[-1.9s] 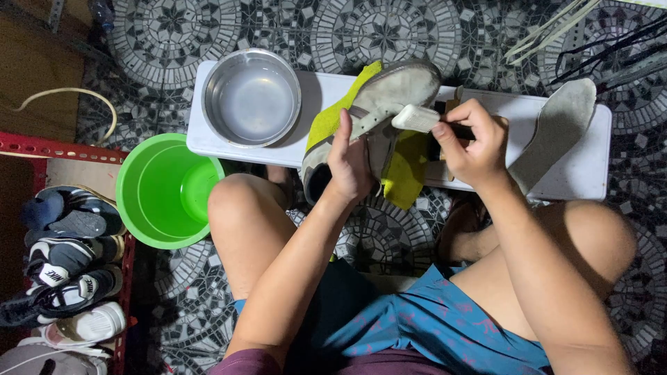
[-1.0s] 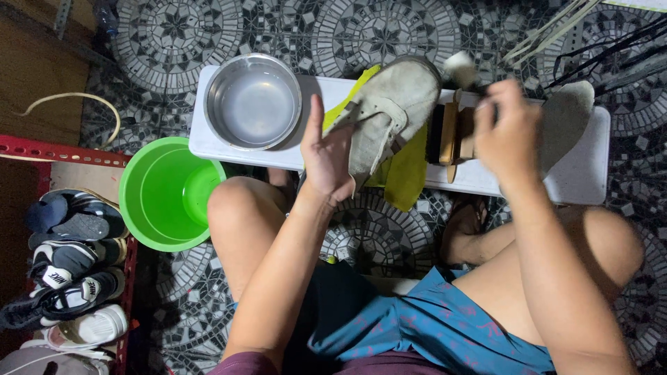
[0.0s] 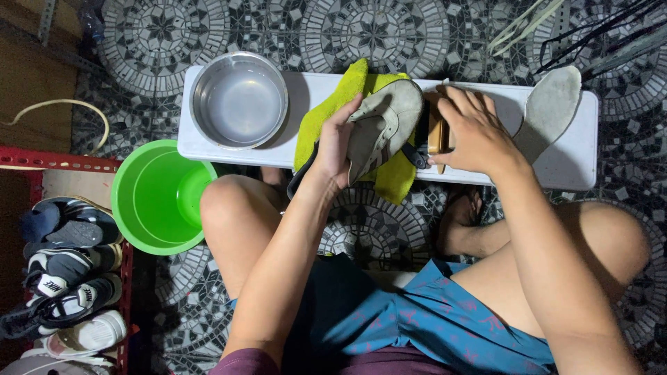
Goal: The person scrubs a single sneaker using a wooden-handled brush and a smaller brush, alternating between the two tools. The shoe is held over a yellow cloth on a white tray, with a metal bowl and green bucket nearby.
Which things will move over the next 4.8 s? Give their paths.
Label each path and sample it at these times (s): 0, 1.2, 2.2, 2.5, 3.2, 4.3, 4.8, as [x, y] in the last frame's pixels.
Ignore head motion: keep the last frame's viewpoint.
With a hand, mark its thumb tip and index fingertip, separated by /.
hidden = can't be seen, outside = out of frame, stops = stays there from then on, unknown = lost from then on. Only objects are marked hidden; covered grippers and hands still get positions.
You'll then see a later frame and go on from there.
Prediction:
grey sneaker with brown stripes: [370, 133] [365, 131] [354, 132] [360, 135] [353, 134] [377, 121] [375, 117]
wooden brush with black bristles: [432, 127] [376, 97] hidden hidden hidden [432, 73] [446, 64]
left hand: [361, 95]/[387, 101] [319, 92]/[384, 98] [404, 165]/[400, 148] [415, 166]/[399, 141] [406, 159]/[395, 131] [388, 163]/[380, 183] [375, 164]/[368, 170]
right hand: [430, 164]/[439, 102] [405, 135]/[432, 74] [407, 136]/[450, 58] [408, 120]/[448, 52] [401, 129]/[442, 58] [436, 97]/[478, 33] [435, 92]/[485, 29]

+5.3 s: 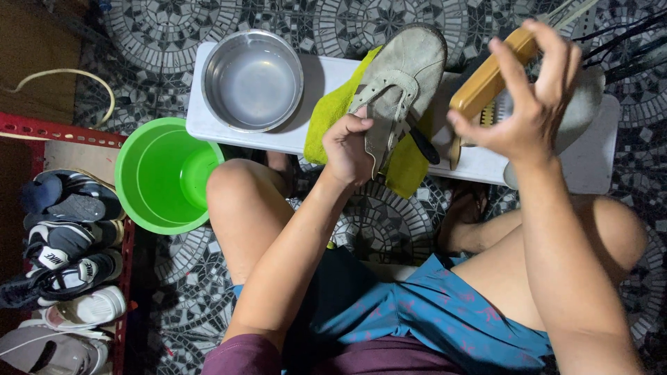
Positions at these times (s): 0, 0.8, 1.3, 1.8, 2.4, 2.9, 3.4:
grey sneaker with brown stripes: [394, 99] [398, 108] [394, 116] [389, 123] [378, 121] [367, 137] [364, 132]
wooden brush with black bristles: [492, 74] [441, 117] [439, 131] [452, 117] [482, 73] [463, 100] [468, 98]
left hand: [361, 123]/[356, 129] [359, 100]/[414, 98] [381, 114]/[409, 108] [417, 146]/[402, 133] [423, 155]/[418, 105] [444, 184]/[429, 118] [434, 195]/[440, 158]
right hand: [450, 105]/[486, 47] [419, 160]/[437, 89] [418, 173]/[430, 103] [424, 159]/[454, 78] [446, 102]/[491, 40] [448, 119]/[470, 64] [473, 106]/[471, 65]

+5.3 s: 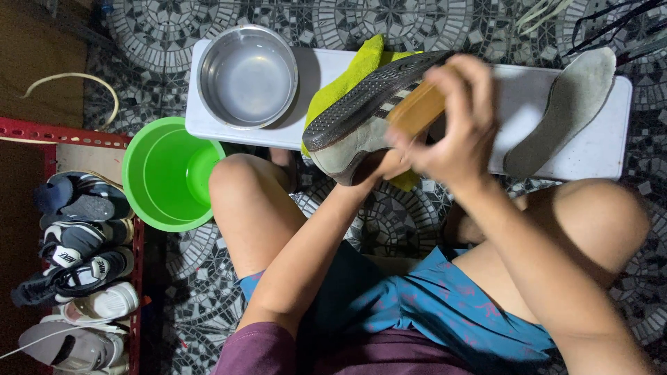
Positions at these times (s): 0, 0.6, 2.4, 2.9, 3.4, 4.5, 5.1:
grey sneaker with brown stripes: [370, 115] [380, 105] [378, 127] [375, 120] [403, 96] [399, 94] [373, 94]
small white brush with black handle: [422, 141] [422, 141] [422, 141] [422, 141] [422, 141] [420, 140] [457, 111]
wooden brush with black bristles: [419, 108] [371, 161] [441, 96] [502, 89] [571, 69] [471, 135] [471, 135]
left hand: [411, 138]/[417, 119] [409, 129]/[413, 119] [414, 159]/[430, 141] [416, 143]/[409, 167] [352, 95]/[406, 78] [369, 75]/[394, 77] [372, 76]/[380, 99]
right hand: [391, 132]/[430, 77] [350, 194]/[375, 127] [451, 104]/[484, 49] [471, 88]/[516, 40] [503, 74]/[550, 36] [435, 146]/[440, 136] [448, 124]/[446, 126]

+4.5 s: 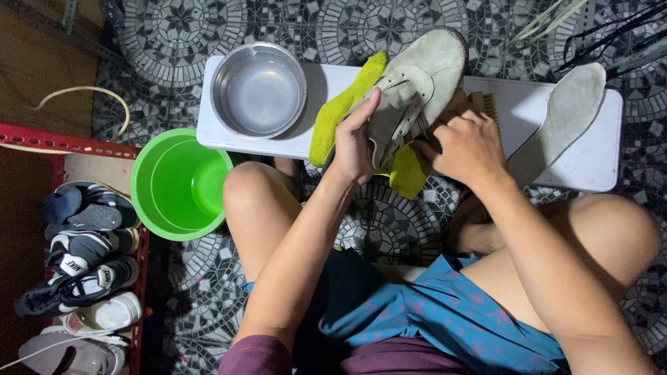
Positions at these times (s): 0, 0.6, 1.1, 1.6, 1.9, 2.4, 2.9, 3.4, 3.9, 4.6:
grey sneaker with brown stripes: [401, 101] [378, 100] [379, 110] [384, 118] [384, 122] [377, 116] [378, 121] [379, 121] [377, 120] [379, 127]
small white brush with black handle: [421, 146] [455, 117] [494, 84] [491, 88] [480, 97] [475, 84] [442, 100] [444, 105] [453, 106] [456, 113]
left hand: [374, 83]/[396, 87] [377, 83]/[384, 106] [412, 102]/[378, 138] [426, 126]/[411, 133] [415, 94]/[407, 107] [421, 107]/[407, 105] [431, 140]/[410, 122] [437, 153]/[422, 127] [432, 162]/[423, 132] [451, 158]/[430, 115]
right hand: [435, 152]/[440, 143] [446, 132]/[445, 134] [497, 101]/[493, 99] [475, 83]/[484, 114] [465, 86]/[475, 118] [483, 97]/[473, 101] [448, 100]/[445, 95] [453, 102]/[453, 97] [464, 99]/[461, 97] [464, 112]/[462, 108]

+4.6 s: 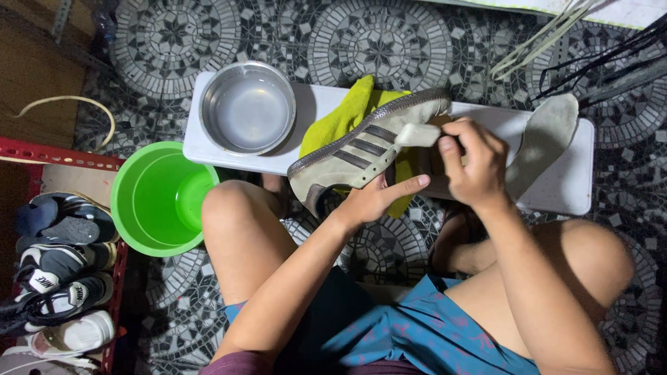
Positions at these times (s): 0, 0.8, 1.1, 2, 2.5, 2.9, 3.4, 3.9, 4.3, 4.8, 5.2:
grey sneaker with brown stripes: [365, 148] [368, 145] [368, 146] [368, 137] [362, 131] [367, 132] [376, 131] [375, 133] [374, 131] [376, 131] [382, 134]
small white brush with black handle: [438, 138] [475, 109] [456, 120] [483, 98] [486, 95] [441, 132] [465, 125] [478, 117] [483, 107] [503, 103] [493, 107]
left hand: [433, 180]/[414, 137] [401, 179]/[431, 179] [431, 189]/[432, 154] [402, 167]/[397, 145] [363, 150]/[377, 153] [346, 125]/[377, 147] [337, 126]/[389, 138] [331, 110]/[385, 129] [338, 114]/[378, 132] [345, 121]/[374, 112] [353, 117]/[374, 111]
right hand: [446, 135]/[445, 131] [483, 113]/[484, 107] [466, 120]/[467, 113] [490, 99]/[495, 98] [491, 95]/[495, 95] [444, 133]/[452, 124] [467, 121]/[481, 119] [480, 114]/[491, 116] [487, 111]/[490, 110] [516, 101]/[513, 108] [483, 111]/[480, 121]

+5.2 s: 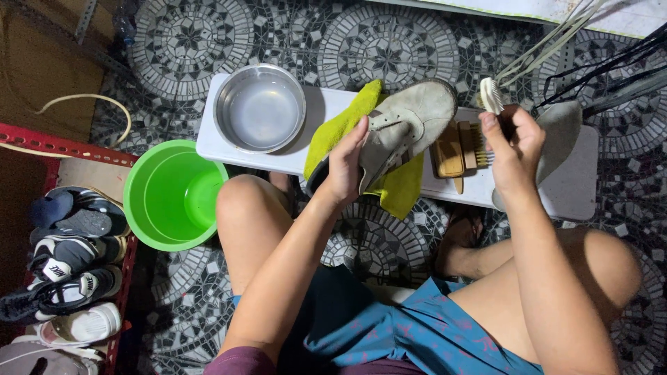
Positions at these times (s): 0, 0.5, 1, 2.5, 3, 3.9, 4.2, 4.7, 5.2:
grey sneaker with brown stripes: [389, 135] [375, 126] [359, 143] [372, 145] [368, 147] [370, 143] [360, 141] [369, 143] [368, 139]
small white brush with black handle: [497, 111] [485, 115] [485, 112] [482, 116] [479, 113] [410, 150] [438, 142] [417, 143] [475, 104]
left hand: [362, 117]/[381, 113] [373, 128]/[383, 146] [397, 161]/[403, 145] [385, 163]/[399, 147] [384, 162]/[397, 146] [383, 155]/[395, 140] [383, 154]/[396, 137] [389, 158]/[402, 139] [390, 171]/[392, 142]
right hand: [487, 114]/[484, 125] [499, 110]/[479, 130] [492, 116]/[477, 129] [492, 113]/[484, 123] [487, 111]/[482, 120] [418, 143]/[418, 157] [444, 140]/[443, 153] [419, 143]/[423, 155] [487, 95]/[473, 109]

